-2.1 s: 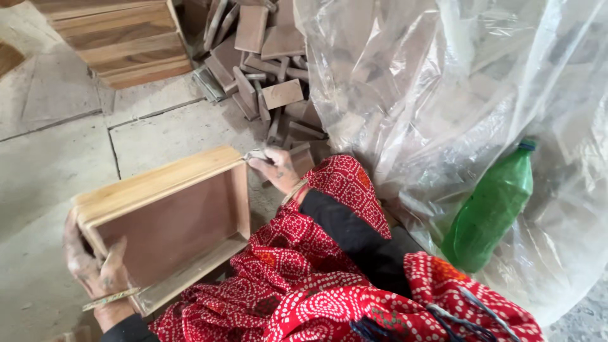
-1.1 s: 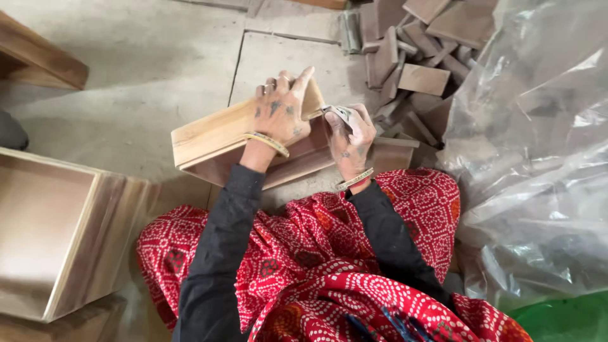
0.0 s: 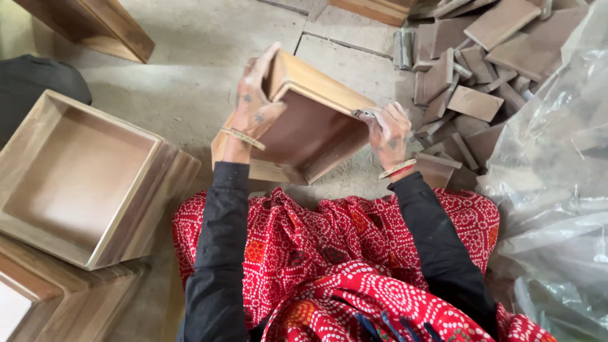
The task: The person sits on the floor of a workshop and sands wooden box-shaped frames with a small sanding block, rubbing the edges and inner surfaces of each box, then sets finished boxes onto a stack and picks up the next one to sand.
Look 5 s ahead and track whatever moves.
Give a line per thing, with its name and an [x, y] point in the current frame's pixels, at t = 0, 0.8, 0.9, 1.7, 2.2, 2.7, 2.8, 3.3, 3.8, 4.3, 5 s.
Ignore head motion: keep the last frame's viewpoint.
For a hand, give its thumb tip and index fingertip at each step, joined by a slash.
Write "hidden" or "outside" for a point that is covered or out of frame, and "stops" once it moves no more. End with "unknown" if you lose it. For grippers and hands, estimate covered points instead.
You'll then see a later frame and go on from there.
wooden box: [295, 122] [290, 127] [290, 130] [286, 130] [267, 140] [319, 130] [320, 128] [297, 129] [274, 125] [277, 132] [270, 155]
folded sandpaper pad: [364, 115] [354, 116] [369, 117] [339, 116] [373, 138] [411, 114] [400, 116] [350, 118] [291, 106] [375, 145] [255, 111]
left hand: [278, 100]/[276, 43] [251, 118]/[241, 62] [248, 119]/[235, 63] [244, 120]/[233, 66] [223, 127]/[195, 80] [292, 141]/[281, 99] [328, 143]/[332, 92] [295, 113]/[313, 58] [252, 108]/[261, 54] [248, 120]/[242, 72] [270, 137]/[261, 90]
right hand: [366, 110]/[365, 109] [351, 115]/[349, 110] [365, 115]/[365, 112] [344, 117]/[336, 108] [374, 137]/[379, 128] [403, 107]/[402, 105] [389, 108]/[389, 107] [348, 119]/[352, 115] [300, 110]/[300, 102] [371, 140]/[369, 135] [270, 116]/[264, 70]

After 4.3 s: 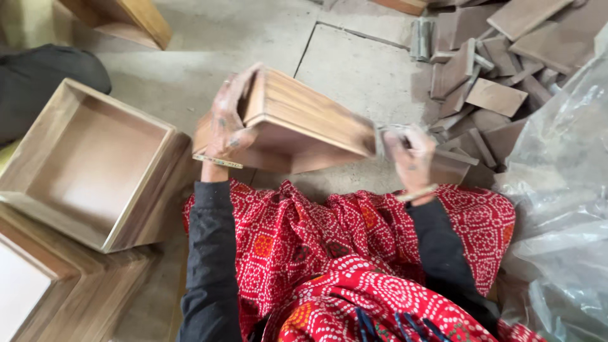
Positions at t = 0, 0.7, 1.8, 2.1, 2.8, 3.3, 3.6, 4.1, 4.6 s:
wooden box: [290, 123] [283, 147] [291, 149] [305, 145] [287, 144] [303, 145] [296, 141] [315, 140] [345, 138]
folded sandpaper pad: [391, 139] [269, 102] [266, 105] [302, 94] [291, 117] [286, 118] [360, 122] [368, 109] [393, 102]
left hand: [261, 111]/[256, 63] [284, 129]/[275, 80] [287, 146]/[284, 109] [310, 149]/[299, 99] [280, 148]/[266, 104] [298, 132]/[280, 100] [240, 135]/[230, 109] [291, 158]/[254, 99] [335, 139]/[335, 106]
right hand: [387, 133]/[385, 128] [283, 106]/[278, 59] [275, 111]/[263, 70] [305, 95]/[295, 68] [311, 120]/[302, 86] [314, 124]/[313, 91] [368, 118]/[354, 120] [370, 106]/[377, 93] [389, 128]/[392, 110]

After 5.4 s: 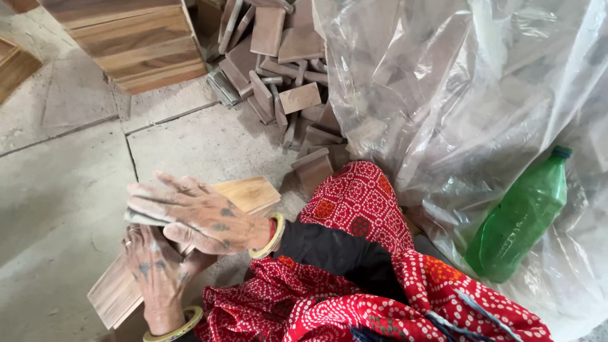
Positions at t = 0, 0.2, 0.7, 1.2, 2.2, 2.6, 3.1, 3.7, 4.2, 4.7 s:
wooden box: [188, 247] [182, 250] [161, 261] [168, 258] [174, 261] [164, 265] [189, 256] [195, 234] [162, 253] [183, 236]
folded sandpaper pad: [144, 213] [165, 229] [149, 257] [148, 243] [107, 263] [123, 269] [106, 267] [112, 281] [143, 222] [92, 263]
left hand: [184, 235]/[141, 214] [173, 256]/[134, 230] [168, 255]/[120, 229] [175, 272]/[120, 239] [188, 263]/[153, 242] [169, 264]/[127, 231] [171, 287]/[144, 270] [145, 266]/[128, 257] [126, 268]/[89, 256] [137, 264]/[99, 261]
right hand: [167, 235]/[136, 208] [193, 252]/[160, 227] [188, 272]/[153, 246] [182, 269]/[150, 231] [131, 277]/[94, 254] [150, 287]/[110, 271] [133, 293]/[100, 283] [137, 278]/[100, 266] [160, 256]/[129, 227] [120, 283]/[88, 242]

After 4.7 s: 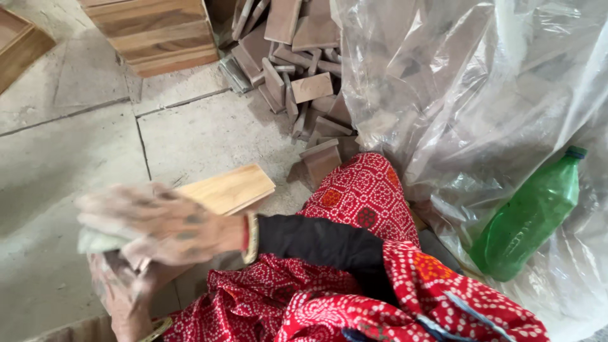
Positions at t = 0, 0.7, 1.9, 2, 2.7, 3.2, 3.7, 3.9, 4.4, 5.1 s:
wooden box: [190, 219] [185, 239] [161, 242] [176, 246] [173, 245] [180, 258] [171, 251] [179, 244] [177, 247] [180, 240]
folded sandpaper pad: [103, 237] [235, 158] [173, 212] [141, 236] [185, 234] [137, 251] [113, 244] [104, 246] [142, 224] [134, 217]
left hand: [144, 243]/[108, 237] [161, 279]/[92, 277] [167, 254]/[112, 240] [179, 247]/[127, 223] [163, 266]/[119, 236] [173, 261]/[163, 246] [172, 248]/[149, 231] [163, 248]/[133, 231] [164, 251]/[122, 225] [164, 246]/[119, 229]
right hand: [129, 259]/[99, 217] [236, 167]/[232, 172] [192, 227]/[164, 193] [185, 247]/[149, 212] [201, 257]/[168, 214] [163, 259]/[123, 247] [135, 250]/[94, 227] [140, 253]/[104, 229] [164, 234]/[130, 202] [165, 234]/[138, 203]

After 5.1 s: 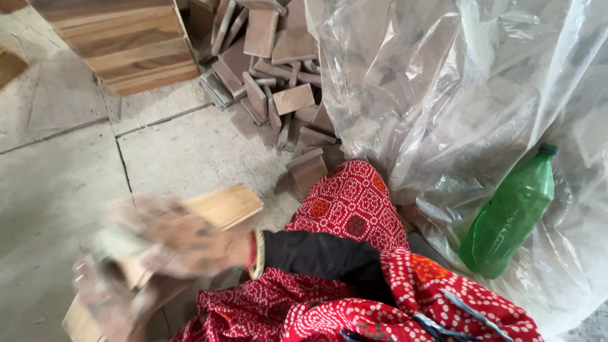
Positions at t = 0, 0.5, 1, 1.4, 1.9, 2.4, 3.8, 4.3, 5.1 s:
wooden box: [166, 261] [170, 257] [168, 258] [160, 256] [152, 242] [147, 255] [225, 193] [232, 192] [226, 193]
folded sandpaper pad: [116, 242] [245, 185] [234, 177] [191, 204] [186, 198] [230, 211] [233, 169] [278, 154] [269, 154]
left hand: [150, 269]/[101, 255] [126, 305]/[64, 294] [139, 300]/[58, 315] [153, 273]/[80, 280] [126, 254]/[72, 241] [100, 301]/[40, 295] [217, 199]/[198, 175] [226, 208]/[199, 178] [227, 206]/[200, 184]
right hand: [149, 258]/[120, 228] [247, 211]/[235, 200] [246, 184]/[236, 185] [211, 214]/[193, 191] [202, 210]/[189, 185] [230, 183]/[220, 191] [243, 198]/[230, 161] [242, 193]/[239, 150] [242, 198]/[238, 160]

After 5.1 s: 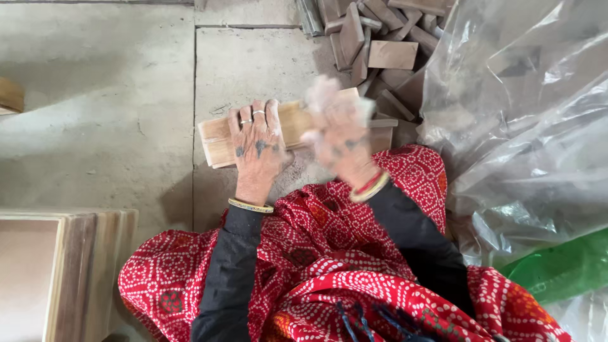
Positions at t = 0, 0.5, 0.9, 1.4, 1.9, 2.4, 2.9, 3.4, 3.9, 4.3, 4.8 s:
wooden box: [287, 125] [258, 132] [247, 140] [240, 132] [235, 135] [233, 146] [224, 143] [256, 131] [248, 127] [224, 141] [238, 160]
folded sandpaper pad: [347, 103] [344, 96] [256, 92] [257, 109] [259, 117] [295, 122] [287, 118] [183, 143] [208, 133] [287, 113] [292, 105]
left hand: [283, 138]/[267, 106] [316, 133]/[306, 92] [260, 141]/[236, 97] [225, 136]/[197, 92] [216, 140]/[190, 99] [168, 144]/[153, 118] [179, 156]/[153, 118] [213, 131]/[193, 89] [218, 124]/[194, 84] [176, 156]/[145, 113] [206, 183]/[169, 151]
right hand: [302, 137]/[313, 96] [343, 115]/[346, 93] [263, 133]/[256, 88] [263, 152]/[256, 96] [257, 159]/[249, 97] [297, 153]/[292, 104] [282, 148]/[270, 106] [226, 185]/[202, 131] [234, 182]/[215, 120] [285, 137]/[282, 91] [294, 123]/[299, 85]

